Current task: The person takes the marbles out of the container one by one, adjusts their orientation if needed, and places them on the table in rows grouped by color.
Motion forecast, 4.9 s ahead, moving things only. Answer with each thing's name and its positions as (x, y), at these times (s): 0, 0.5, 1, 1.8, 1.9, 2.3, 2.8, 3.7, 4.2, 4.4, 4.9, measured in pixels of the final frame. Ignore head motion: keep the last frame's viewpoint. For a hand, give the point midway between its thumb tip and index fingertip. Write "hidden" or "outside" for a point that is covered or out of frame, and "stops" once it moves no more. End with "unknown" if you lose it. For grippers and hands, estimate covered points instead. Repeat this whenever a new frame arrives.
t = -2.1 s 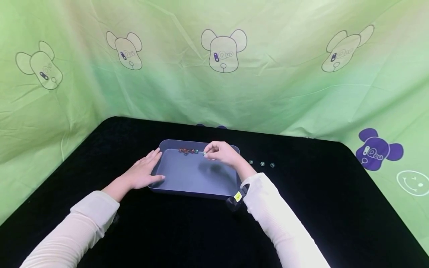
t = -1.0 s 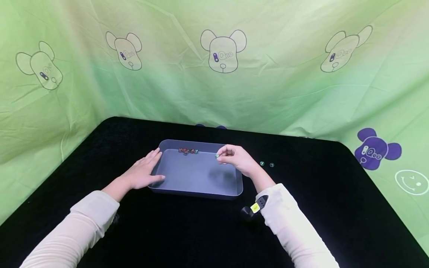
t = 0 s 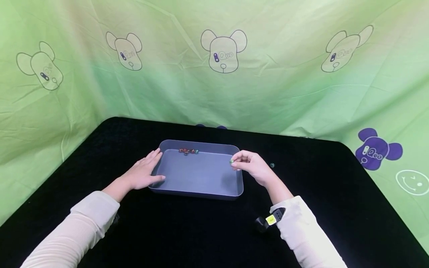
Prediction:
green glass marble: (231, 162) (243, 164) (252, 169) (272, 170) (274, 171) (283, 172) (288, 168) (287, 165) (286, 166) stops
right hand: (243, 163) (254, 165) (264, 169) (284, 170) (286, 170) (295, 172) (300, 168) (298, 165) (297, 166) stops

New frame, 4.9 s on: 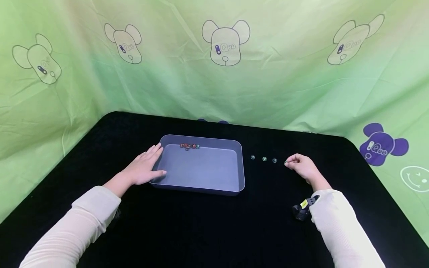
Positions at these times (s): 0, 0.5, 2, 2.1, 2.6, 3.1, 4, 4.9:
right hand: (298, 163) (299, 163) (280, 167) (277, 168) (268, 169) (259, 166) (237, 156) (222, 147)

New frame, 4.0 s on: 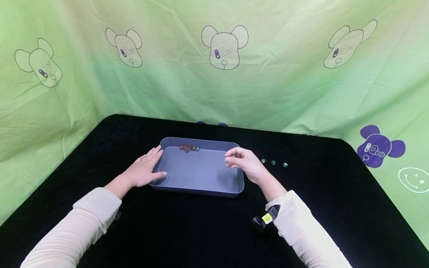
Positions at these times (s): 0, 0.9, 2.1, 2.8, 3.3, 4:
right hand: (236, 158) (222, 149) (217, 141) (216, 141) (212, 146) (210, 149)

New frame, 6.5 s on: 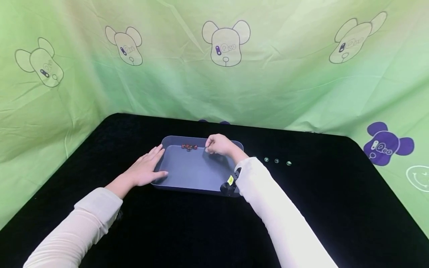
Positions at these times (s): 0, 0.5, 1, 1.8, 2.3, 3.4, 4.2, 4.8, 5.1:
green glass marble: (206, 150) (211, 152) (218, 155) (230, 158) (240, 161) (265, 168) (280, 171) (293, 172) (298, 172)
right hand: (218, 150) (221, 150) (229, 154) (242, 158) (251, 160) (276, 168) (292, 171) (305, 172) (309, 172)

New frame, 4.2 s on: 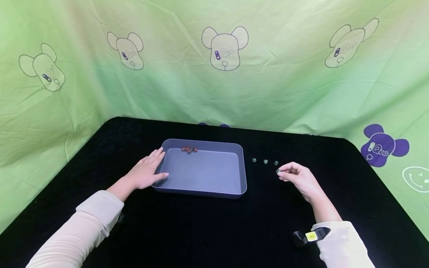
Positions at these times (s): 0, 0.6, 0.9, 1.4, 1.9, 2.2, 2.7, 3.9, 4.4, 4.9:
green glass marble: (278, 172) (291, 173) (295, 173) (298, 171) (301, 169) stops
right hand: (290, 172) (302, 173) (306, 173) (309, 171) (311, 169) (313, 168) stops

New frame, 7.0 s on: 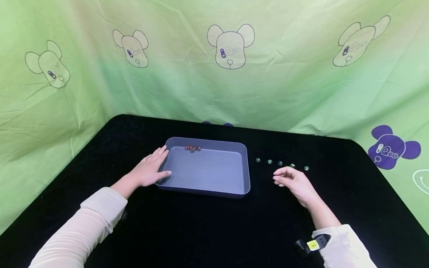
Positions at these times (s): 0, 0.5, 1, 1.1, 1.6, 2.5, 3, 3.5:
right hand: (285, 176) (273, 174) (267, 173) (265, 172) (260, 171) (243, 163) (234, 160) (225, 154)

